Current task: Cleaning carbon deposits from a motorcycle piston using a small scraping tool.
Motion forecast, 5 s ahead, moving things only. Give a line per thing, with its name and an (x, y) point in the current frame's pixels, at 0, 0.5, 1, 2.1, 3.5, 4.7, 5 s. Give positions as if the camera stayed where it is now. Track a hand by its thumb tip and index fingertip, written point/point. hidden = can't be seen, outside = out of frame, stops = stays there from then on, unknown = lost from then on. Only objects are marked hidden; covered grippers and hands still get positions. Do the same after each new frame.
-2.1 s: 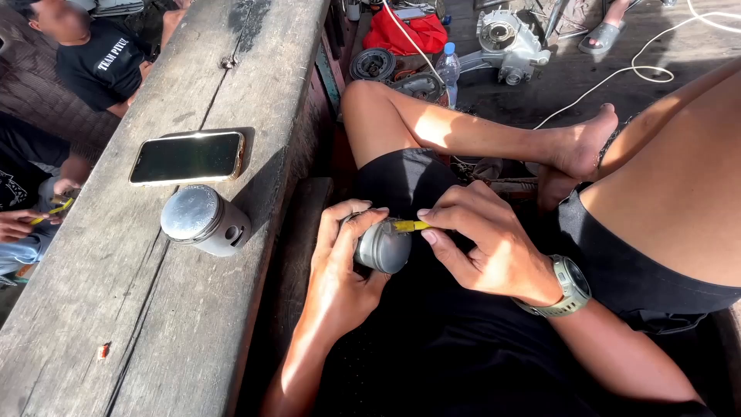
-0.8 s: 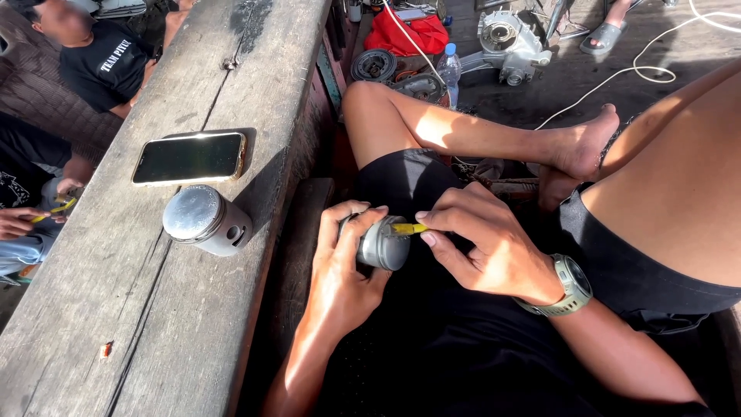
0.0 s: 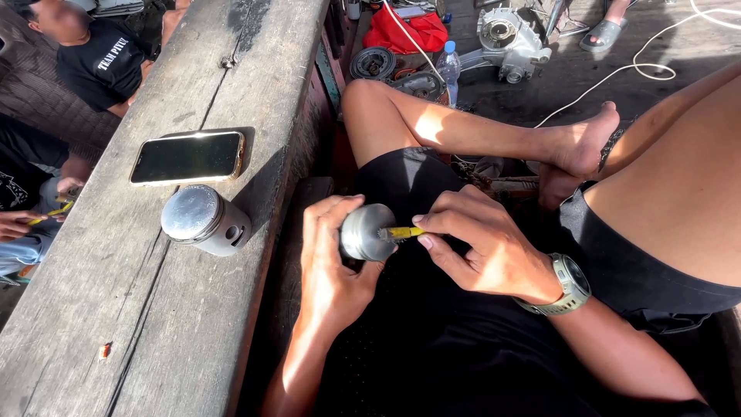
left hand: (394, 244)/(357, 197) (396, 250)/(368, 206) (398, 250)/(369, 207) (396, 247)/(369, 205) (390, 243)/(358, 202) (400, 251)/(374, 209) (392, 244)/(360, 203)

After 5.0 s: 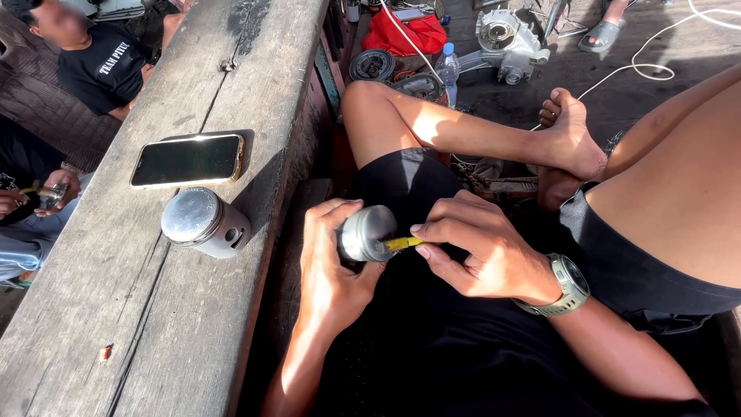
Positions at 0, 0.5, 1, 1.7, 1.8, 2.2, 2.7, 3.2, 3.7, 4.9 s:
silver metal piston: (367, 234) (370, 236) (378, 240) (370, 235) (375, 238) (388, 247) (385, 245) (368, 236) (344, 223) (357, 231)
small yellow wire brush: (406, 242) (405, 245) (407, 247) (411, 239) (411, 239) (451, 200) (444, 202) (430, 208) (417, 227) (406, 232)
left hand: (390, 245)/(357, 204) (394, 250)/(362, 206) (395, 255)/(373, 211) (394, 249)/(362, 204) (395, 251)/(370, 207) (406, 261)/(385, 214) (415, 266)/(380, 207) (401, 250)/(356, 199) (378, 237)/(327, 195) (381, 245)/(345, 199)
right hand: (422, 240)/(412, 237) (421, 242)/(410, 240) (422, 244)/(411, 242) (426, 237)/(418, 234) (425, 238)/(417, 235) (457, 205)/(456, 191) (454, 201)/(448, 188) (441, 207)/(430, 196) (430, 230)/(424, 215) (419, 236)/(413, 222)

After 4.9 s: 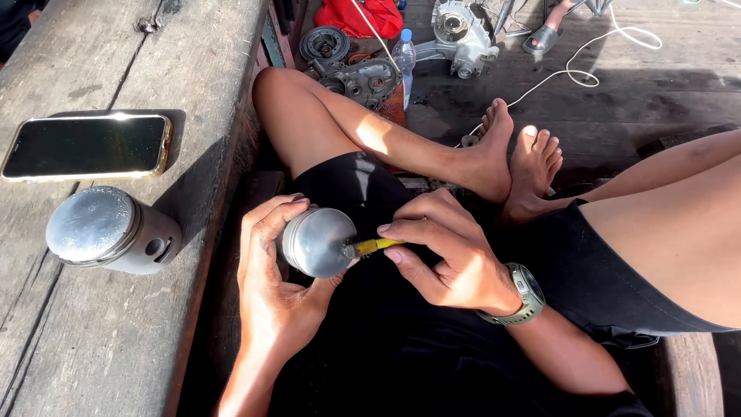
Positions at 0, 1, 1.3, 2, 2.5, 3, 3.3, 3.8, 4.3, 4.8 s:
silver metal piston: (318, 242) (321, 241) (322, 241) (260, 234) (265, 240) (282, 242) (268, 228) (288, 232) (309, 249) (320, 241)
small yellow wire brush: (375, 244) (383, 240) (383, 235) (361, 310) (362, 307) (373, 274) (383, 263) (385, 243) (420, 200) (390, 219)
left hand: (345, 257)/(305, 206) (357, 258)/(308, 204) (358, 259)/(310, 204) (302, 253)/(236, 196) (310, 262)/(239, 200) (330, 266)/(262, 198) (302, 249)/(257, 199) (313, 255)/(295, 207) (317, 274)/(310, 211) (288, 237)/(334, 203)
right hand: (390, 249)/(383, 233) (398, 245)/(388, 228) (396, 240)/(390, 227) (381, 310)/(368, 292) (380, 307)/(370, 290) (394, 271)/(385, 255) (406, 265)/(398, 247) (408, 249)/(396, 229) (427, 208)/(423, 190) (401, 227)/(392, 209)

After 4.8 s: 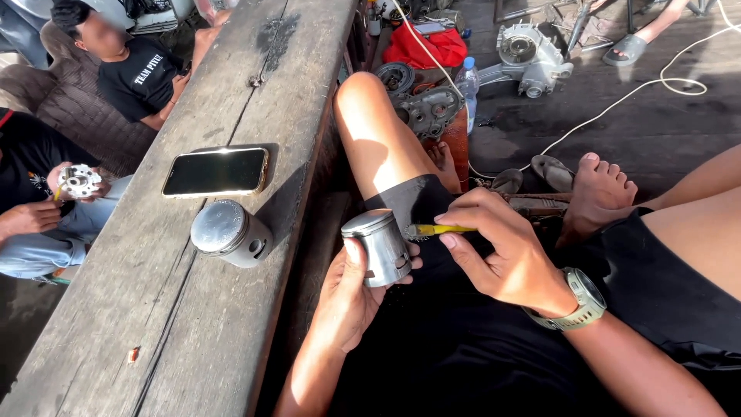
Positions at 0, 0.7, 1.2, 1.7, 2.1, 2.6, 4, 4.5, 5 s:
silver metal piston: (377, 248) (367, 258) (369, 274) (386, 267) (383, 256) (383, 256) (369, 274) (361, 277) (369, 277)
left hand: (351, 242)/(391, 217) (343, 247)/(384, 225) (332, 251)/(395, 236) (352, 252)/(396, 221) (357, 245)/(395, 220) (350, 242)/(386, 212) (333, 259)/(394, 237) (327, 267)/(383, 238) (333, 266)/(394, 240)

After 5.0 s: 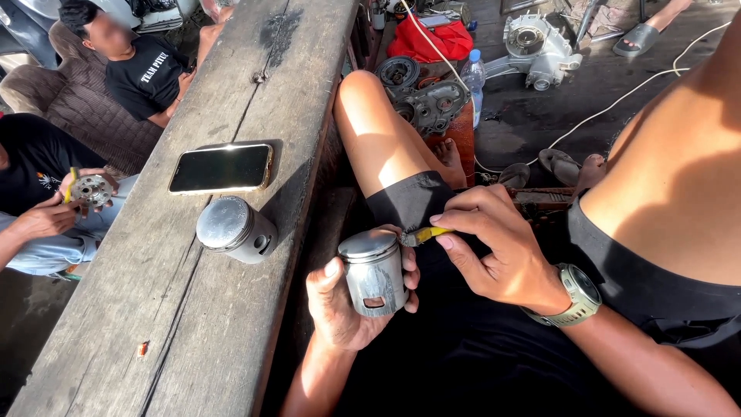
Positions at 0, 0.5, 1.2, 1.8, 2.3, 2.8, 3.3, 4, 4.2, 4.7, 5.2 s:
silver metal piston: (373, 272) (373, 276) (370, 275) (372, 275) (374, 275) (372, 277) (369, 287) stops
small yellow wire brush: (431, 233) (430, 237) (431, 236) (436, 234) (434, 236) (434, 237) (434, 240) (433, 246) (432, 247) (432, 248) (430, 253)
left hand: (337, 262)/(398, 235) (347, 267)/(395, 241) (336, 264)/(393, 241) (348, 263)/(388, 238) (354, 266)/(387, 240) (351, 266)/(388, 243) (336, 274)/(394, 248) (334, 271)/(396, 245) (333, 268)/(398, 248) (333, 264)/(400, 248) (338, 267)/(404, 248)
right hand: (443, 236)/(435, 221) (441, 240)/(433, 225) (442, 239)/(434, 224) (448, 238)/(440, 224) (447, 238)/(438, 225) (445, 240)/(437, 226) (446, 244)/(438, 229) (446, 249)/(438, 234) (445, 252)/(437, 235) (444, 252)/(436, 237) (443, 258)/(432, 241)

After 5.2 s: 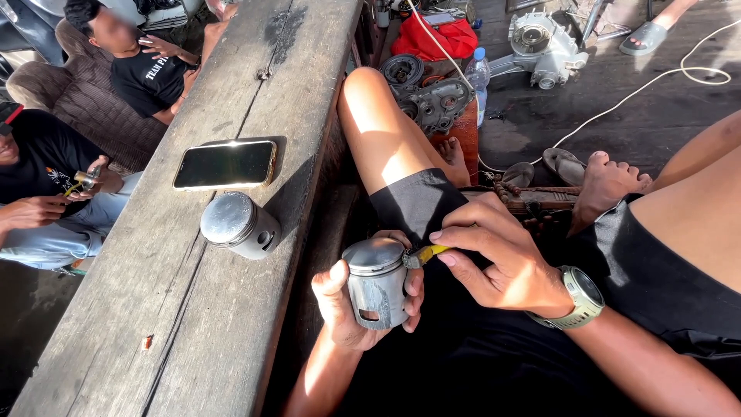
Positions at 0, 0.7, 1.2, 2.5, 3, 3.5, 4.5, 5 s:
silver metal piston: (376, 283) (378, 283) (379, 284) (377, 283) (387, 253) (392, 265) stops
small yellow wire brush: (433, 250) (436, 250) (436, 250) (435, 251) (456, 220) (455, 227) (445, 239) (445, 243)
left hand: (341, 263)/(407, 245) (347, 269)/(404, 245) (355, 272)/(400, 247) (342, 266)/(404, 244) (404, 263)/(391, 209) (368, 260)/(400, 205) (368, 262)/(389, 204) (361, 259)/(390, 212)
right hand: (446, 255)/(435, 239) (449, 255)/(439, 238) (449, 256)/(439, 240) (448, 255)/(438, 240) (463, 225)/(457, 212) (462, 233)/(456, 218) (452, 243)/(448, 231) (454, 247)/(448, 232)

